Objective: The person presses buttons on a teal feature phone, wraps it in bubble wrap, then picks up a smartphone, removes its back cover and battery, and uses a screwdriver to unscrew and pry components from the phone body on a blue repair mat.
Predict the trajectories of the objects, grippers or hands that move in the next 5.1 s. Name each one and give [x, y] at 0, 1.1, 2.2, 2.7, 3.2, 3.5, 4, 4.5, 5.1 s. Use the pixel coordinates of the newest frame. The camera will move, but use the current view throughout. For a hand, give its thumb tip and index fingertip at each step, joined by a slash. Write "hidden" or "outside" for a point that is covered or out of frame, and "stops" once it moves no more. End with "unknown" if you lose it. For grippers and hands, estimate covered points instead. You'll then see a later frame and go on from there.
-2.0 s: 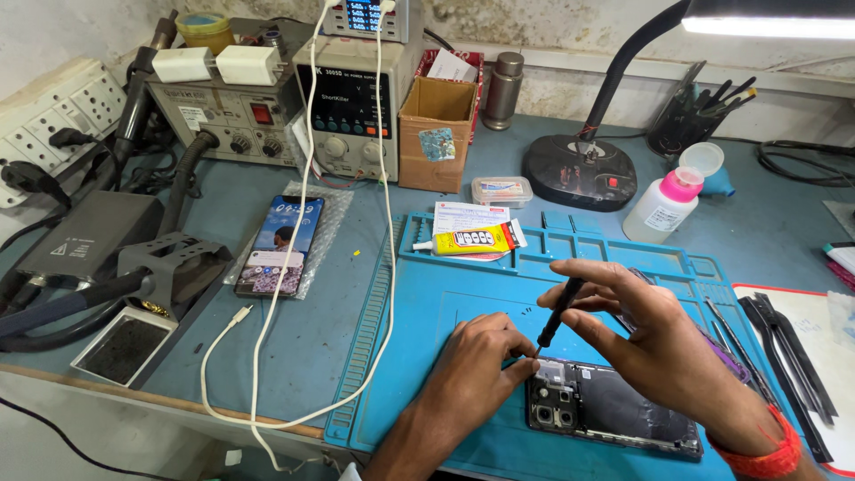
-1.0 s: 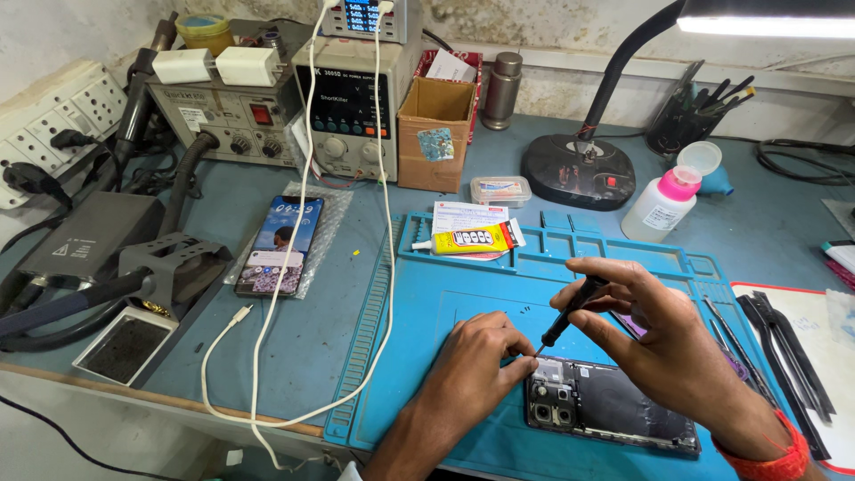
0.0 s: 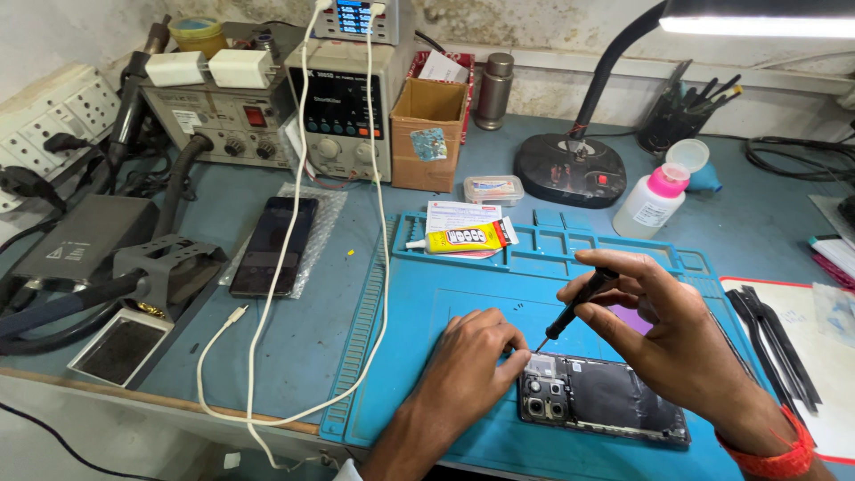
black precision screwdriver: [573, 307] [574, 312] [560, 313] [565, 321] [563, 320] [571, 319] [575, 316] [572, 326] [579, 325]
left hand: [525, 357]/[519, 355] [516, 364]/[505, 361] [511, 369]/[504, 358] [514, 361]/[498, 355] [524, 362]/[529, 348] [520, 362]/[526, 350] [522, 362]/[529, 350] [530, 358]/[527, 347] [530, 358]/[525, 347]
right hand: [583, 315]/[582, 257] [579, 319]/[584, 260] [563, 325]/[552, 271] [563, 325]/[544, 277] [554, 329]/[545, 293] [563, 329]/[560, 308] [574, 326]/[557, 303] [576, 329]/[579, 310] [582, 336]/[579, 317]

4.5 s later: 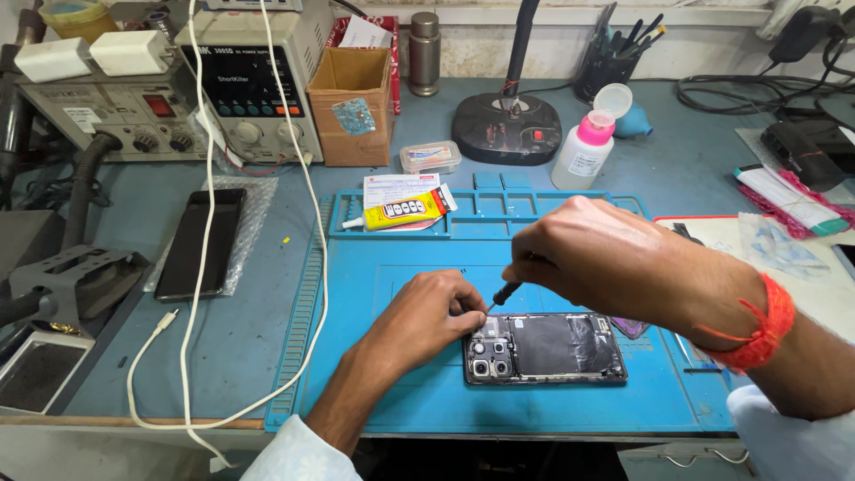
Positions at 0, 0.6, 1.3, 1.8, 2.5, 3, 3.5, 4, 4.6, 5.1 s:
black precision screwdriver: [514, 283] [518, 281] [529, 320] [522, 321] [512, 334] [513, 332] [525, 322] [527, 317] [498, 325] [498, 326]
left hand: [482, 321]/[480, 311] [482, 321]/[478, 311] [480, 310]/[475, 304] [447, 287]/[450, 279] [480, 373]/[489, 336] [483, 400]/[492, 340] [484, 398]/[493, 336] [485, 385]/[489, 333] [442, 312]/[439, 304] [447, 293]/[448, 285]
right hand: [518, 286]/[520, 267] [521, 291]/[518, 273] [539, 329]/[537, 315] [518, 337]/[527, 321] [543, 332]/[541, 329] [523, 340]/[522, 326] [530, 336]/[537, 329] [551, 330]/[533, 316] [513, 329]/[504, 316] [502, 327]/[512, 313]

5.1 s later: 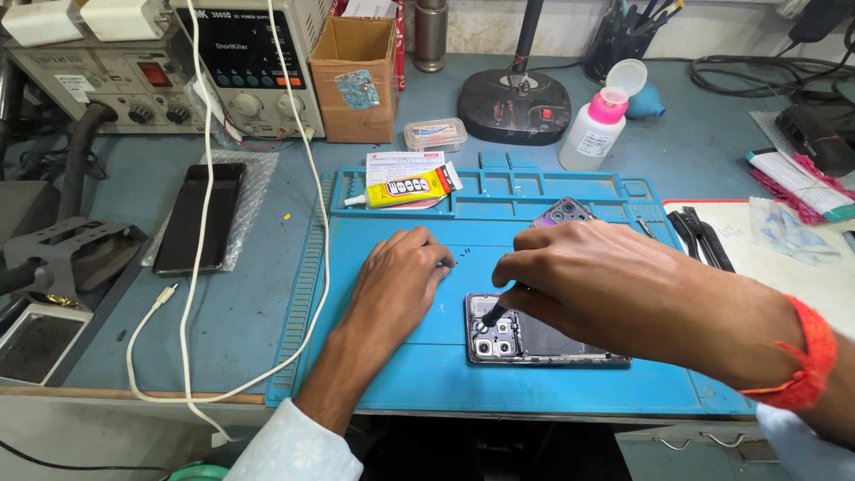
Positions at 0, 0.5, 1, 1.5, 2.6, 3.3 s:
black precision screwdriver: [501, 307] [495, 316] [489, 323] [496, 316] [498, 315] [538, 246]
left hand: [449, 275]/[450, 266] [471, 370]/[475, 330] [473, 360]/[471, 340] [470, 349]/[466, 338] [467, 355]/[469, 332] [456, 312]/[452, 304]
right hand: [505, 308]/[516, 295] [506, 314]/[529, 287] [546, 318]/[523, 309] [517, 312]/[536, 306] [523, 321]/[506, 307] [557, 262]/[553, 238]

